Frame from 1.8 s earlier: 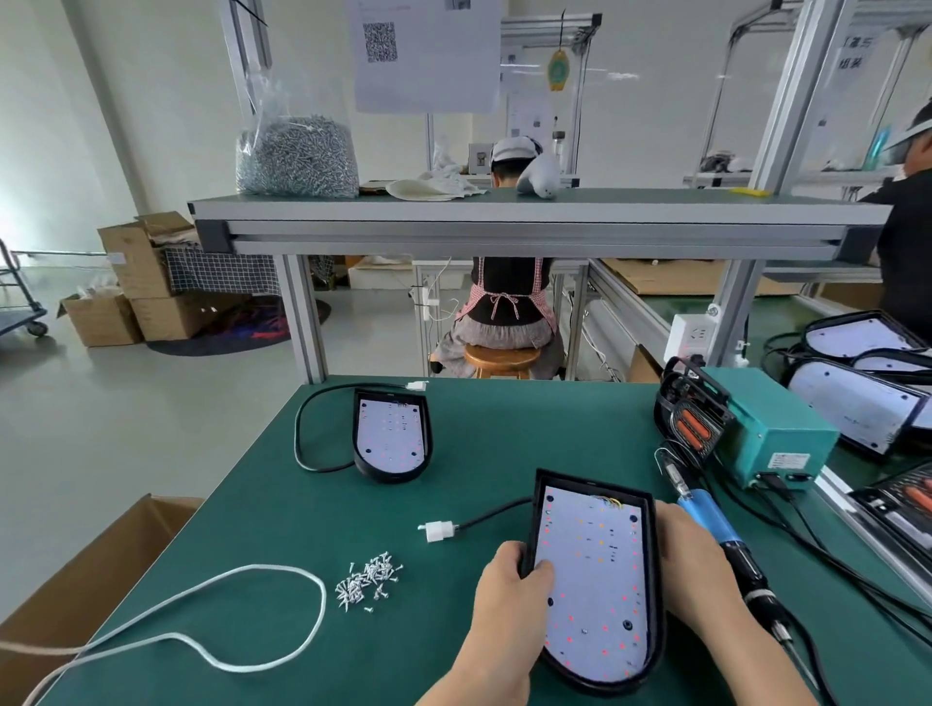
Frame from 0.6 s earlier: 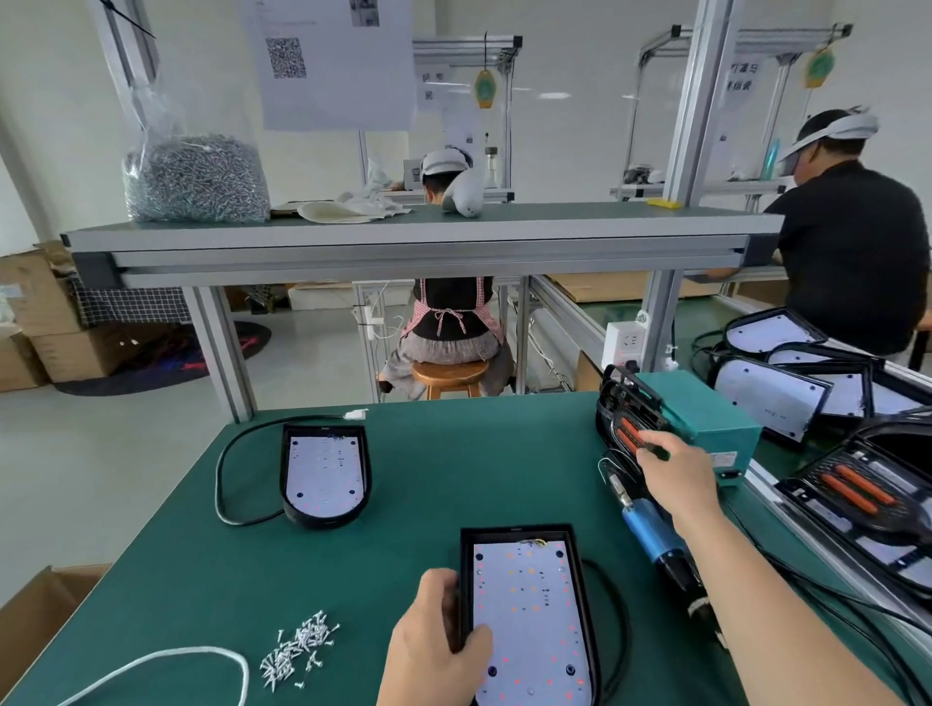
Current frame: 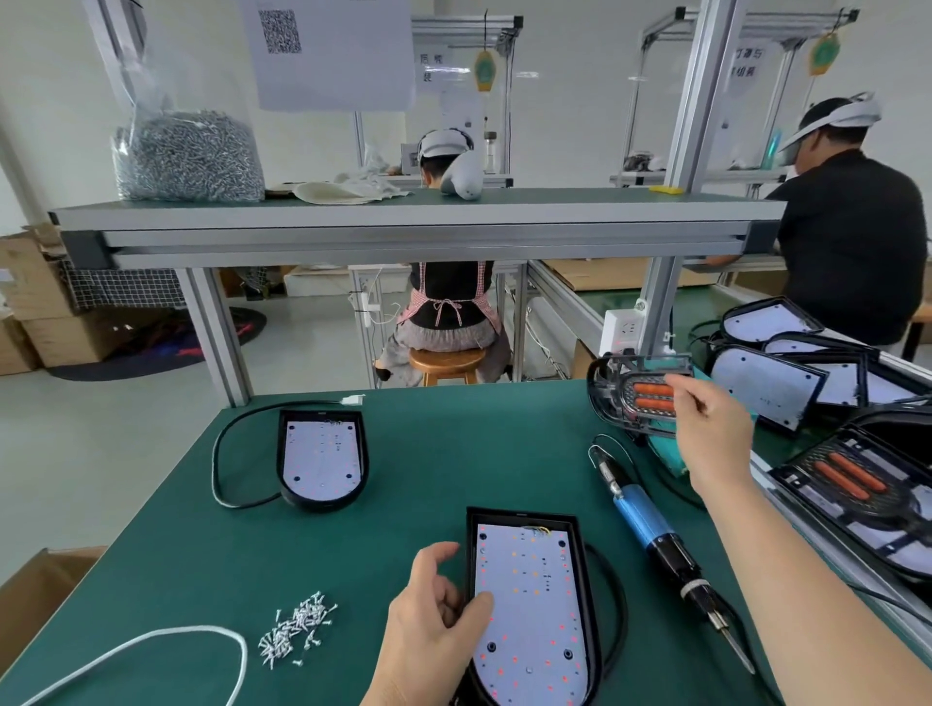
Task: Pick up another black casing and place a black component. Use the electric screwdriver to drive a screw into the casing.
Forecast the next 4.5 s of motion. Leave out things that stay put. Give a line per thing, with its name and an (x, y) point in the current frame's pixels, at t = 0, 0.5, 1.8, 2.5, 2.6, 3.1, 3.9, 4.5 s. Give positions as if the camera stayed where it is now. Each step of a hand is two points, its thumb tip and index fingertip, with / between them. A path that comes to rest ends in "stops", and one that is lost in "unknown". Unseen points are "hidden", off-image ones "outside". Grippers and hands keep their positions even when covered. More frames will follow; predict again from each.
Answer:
black casing with white LED board and cable: (529, 614) (533, 621) (531, 618) (524, 620) (523, 622) (515, 641) (519, 648) (528, 650)
black cover frame with orange strips: (641, 396) (563, 542) (526, 612) (520, 612) (519, 615) (512, 634) (522, 645) (532, 649)
left hand: (484, 597)/(467, 554) (468, 563)/(469, 550) (480, 581)/(480, 566) (271, 591)/(255, 593) (278, 608)/(252, 607) (278, 571)/(284, 576) (523, 570)/(530, 579) (533, 560)/(524, 575)
right hand: (684, 390)/(667, 377) (567, 437)/(544, 437) (537, 525)/(542, 504) (524, 533)/(524, 508) (523, 534)/(526, 506) (516, 548)/(523, 533) (536, 537)/(531, 536) (626, 532)/(660, 509)

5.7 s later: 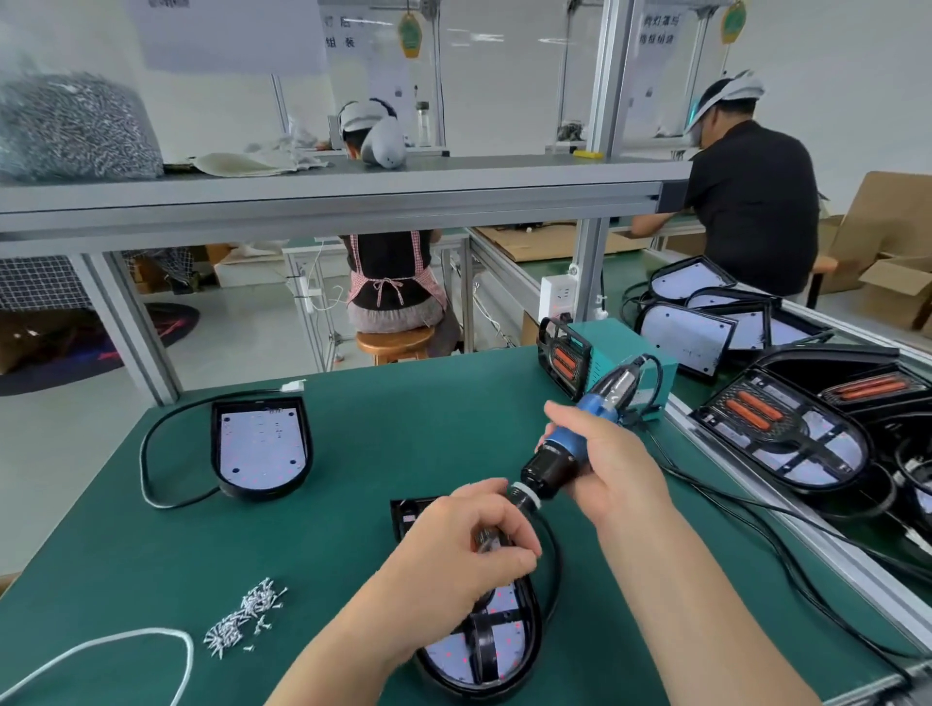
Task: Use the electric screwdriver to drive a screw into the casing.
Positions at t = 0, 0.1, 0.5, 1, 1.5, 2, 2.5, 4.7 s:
blue and black electric screwdriver: (578, 429) (568, 433) (585, 442) (596, 387) (595, 390) (595, 396) (597, 395) (541, 325)
small silver screw: hidden hidden (551, 566) (472, 521) (461, 510) (461, 513) (461, 504) (386, 435)
left hand: (530, 559)/(538, 559) (537, 555)/(546, 558) (553, 571)/(556, 563) (467, 525)/(467, 519) (460, 528)/(461, 517) (456, 521)/(456, 511) (462, 518)/(458, 506) (488, 452)/(499, 436)
right hand: (540, 408)/(559, 414) (539, 427)/(550, 418) (588, 382)/(550, 374) (587, 318)/(590, 323) (591, 320)/(597, 337) (585, 335)/(594, 351) (589, 333)/(601, 351) (526, 272)/(542, 286)

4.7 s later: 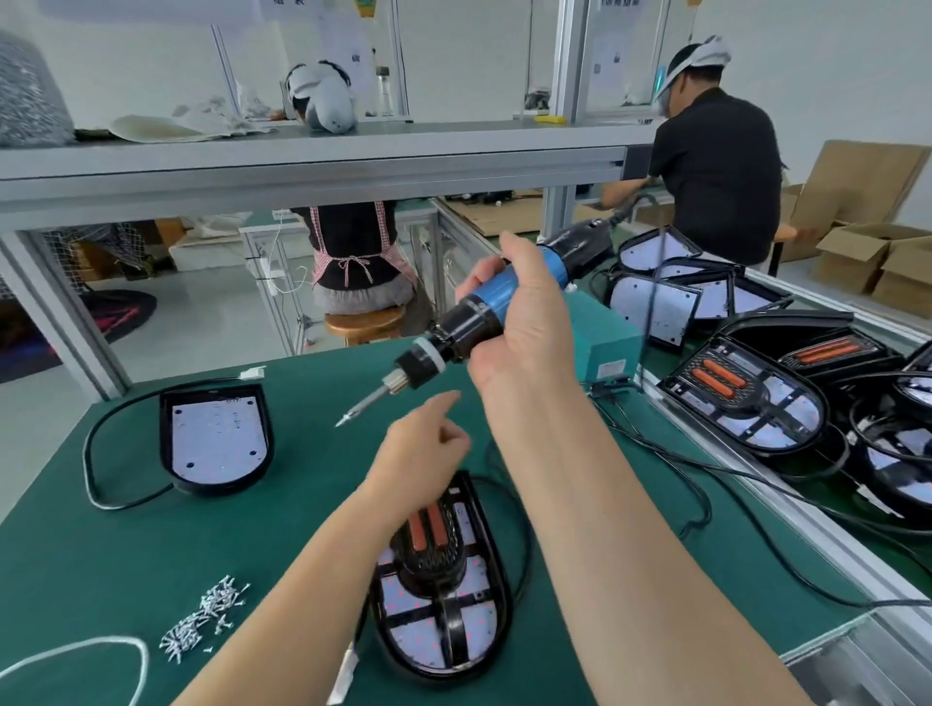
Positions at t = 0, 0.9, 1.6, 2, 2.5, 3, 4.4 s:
blue and black electric screwdriver: (498, 298) (517, 357) (493, 365) (484, 368) (472, 371) (533, 336) (551, 464)
small silver screw: (341, 422) (459, 484) (454, 491) (452, 492) hidden hidden hidden
left hand: (454, 433)/(465, 415) (433, 522)/(391, 493) (432, 520)/(392, 489) (433, 520)/(392, 491) (432, 520)/(391, 490) (433, 523)/(391, 491) (229, 567)/(236, 573)
right hand: (483, 242)/(500, 257) (488, 327)/(503, 329) (460, 341)/(476, 336) (446, 348)/(463, 341) (435, 360)/(448, 360) (499, 307)/(515, 302) (545, 411)/(537, 422)

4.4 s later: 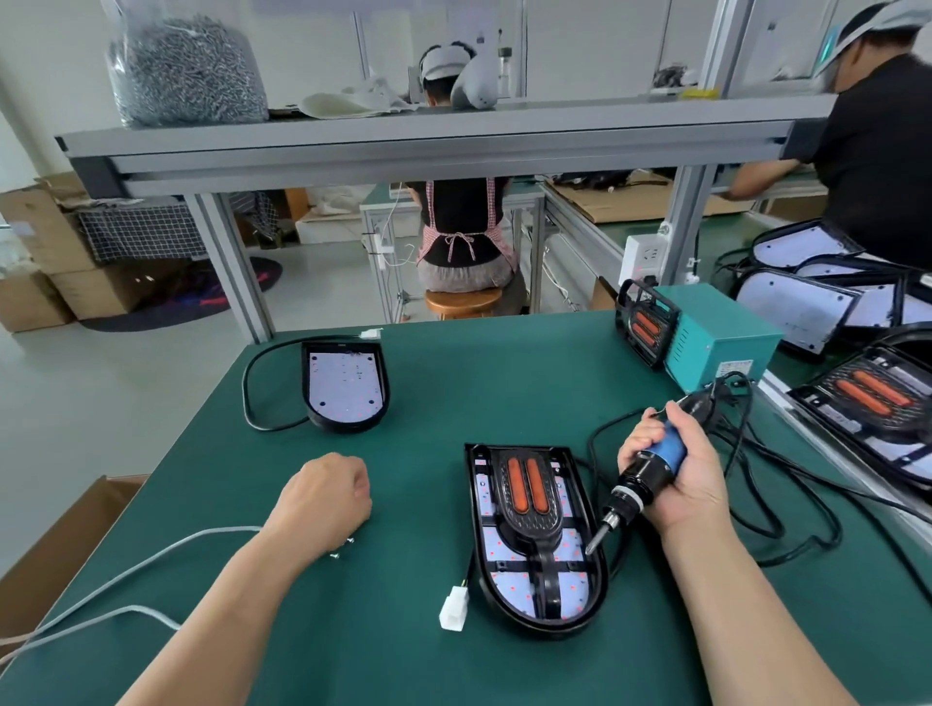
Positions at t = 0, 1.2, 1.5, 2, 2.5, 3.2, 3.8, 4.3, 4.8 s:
blue and black electric screwdriver: (663, 456) (686, 427) (693, 421) (698, 395) (645, 402) (616, 401) (633, 411) (684, 392) (671, 464)
small silver screw: hidden (539, 510) (544, 508) (594, 540) (584, 552) (578, 559) hidden hidden hidden
left hand: (355, 492)/(360, 498) (533, 521)/(539, 509) (534, 518)/(554, 505) (523, 488)/(456, 459) (540, 491)/(478, 475) (539, 493)/(499, 490) (541, 495)/(499, 490) (534, 493)/(497, 486) (486, 463)/(458, 472)
right hand: (662, 401)/(651, 411) (674, 372)/(685, 390) (679, 368)/(691, 382) (669, 344)/(687, 355) (604, 365)/(626, 370) (570, 379)/(587, 379) (586, 402)/(595, 389) (651, 345)/(655, 339) (666, 414)/(658, 416)

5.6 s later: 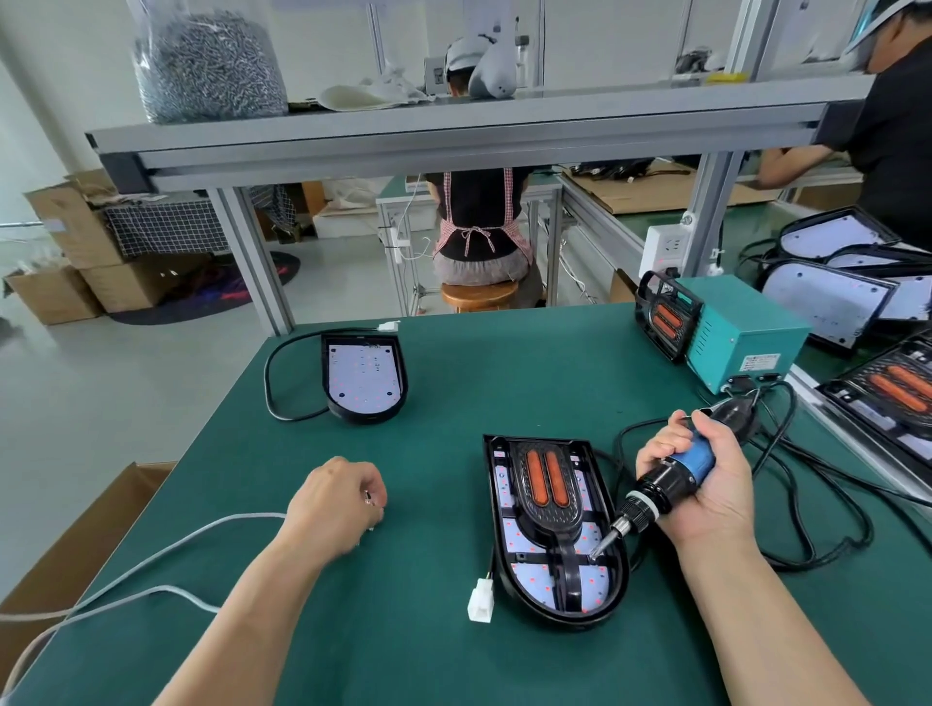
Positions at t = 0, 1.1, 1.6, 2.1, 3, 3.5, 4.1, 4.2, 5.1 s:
blue and black electric screwdriver: (690, 463) (678, 415) (674, 421) (665, 431) (668, 435) (665, 430) (667, 415) (666, 413) (654, 377)
small silver screw: (370, 499) (533, 499) (528, 499) (535, 493) (544, 485) (531, 488) (523, 507) (524, 515) hidden
left hand: (371, 505)/(382, 504) (529, 516)/(525, 503) (523, 512)/(526, 500) (520, 500)/(531, 504) (538, 494)/(549, 503) (525, 483)/(546, 488) (460, 428)/(470, 439) (477, 433)/(472, 448) (544, 488)/(510, 466)
right hand: (684, 411)/(677, 415) (671, 358)/(680, 369) (663, 366)/(675, 378) (654, 385)/(663, 399) (657, 388)/(669, 403) (654, 381)/(665, 395) (653, 364)/(667, 381) (652, 362)/(666, 378) (624, 327)/(644, 336)

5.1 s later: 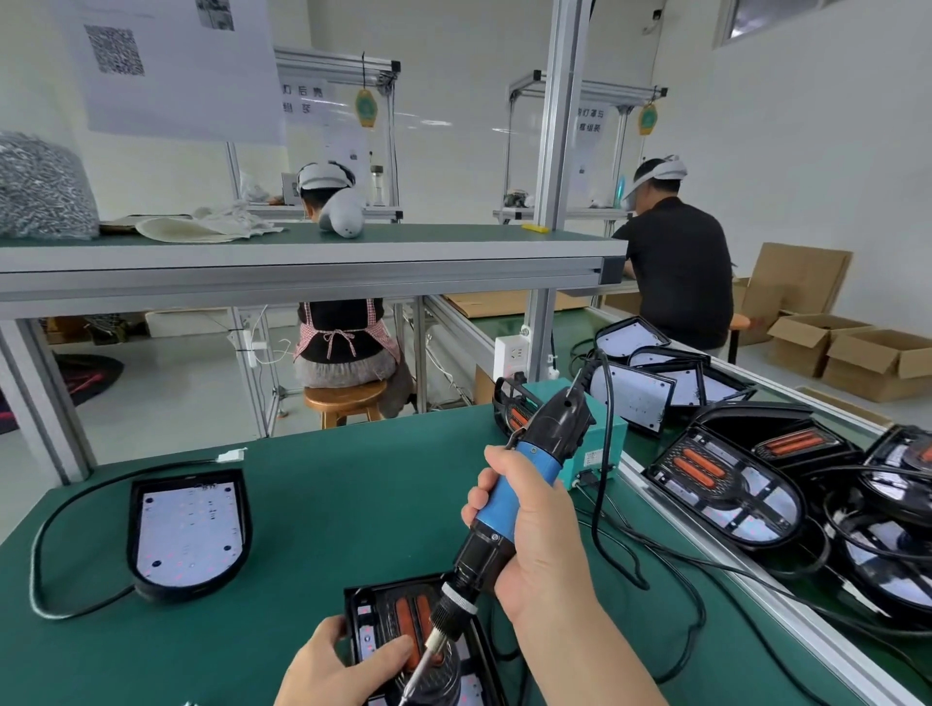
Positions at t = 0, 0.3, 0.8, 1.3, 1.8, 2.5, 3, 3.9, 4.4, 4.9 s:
black casing with white LED board and cable: (428, 684) (425, 681) (427, 680) (428, 678) (434, 692) outside stops
black cover frame with orange strips: (428, 678) (427, 675) (428, 674) (428, 674) (432, 682) (419, 702) stops
blue and black electric screwdriver: (508, 502) (504, 504) (502, 498) (484, 493) (472, 491) (417, 537) (414, 545) (434, 534) (523, 515) (529, 508)
right hand: (476, 455)/(495, 461) (472, 456)/(490, 461) (471, 454)/(485, 457) (444, 457)/(458, 453) (429, 454)/(442, 447) (369, 514)/(386, 500) (363, 523)/(383, 508) (376, 528)/(379, 505) (489, 467)/(498, 465) (500, 452)/(515, 456)

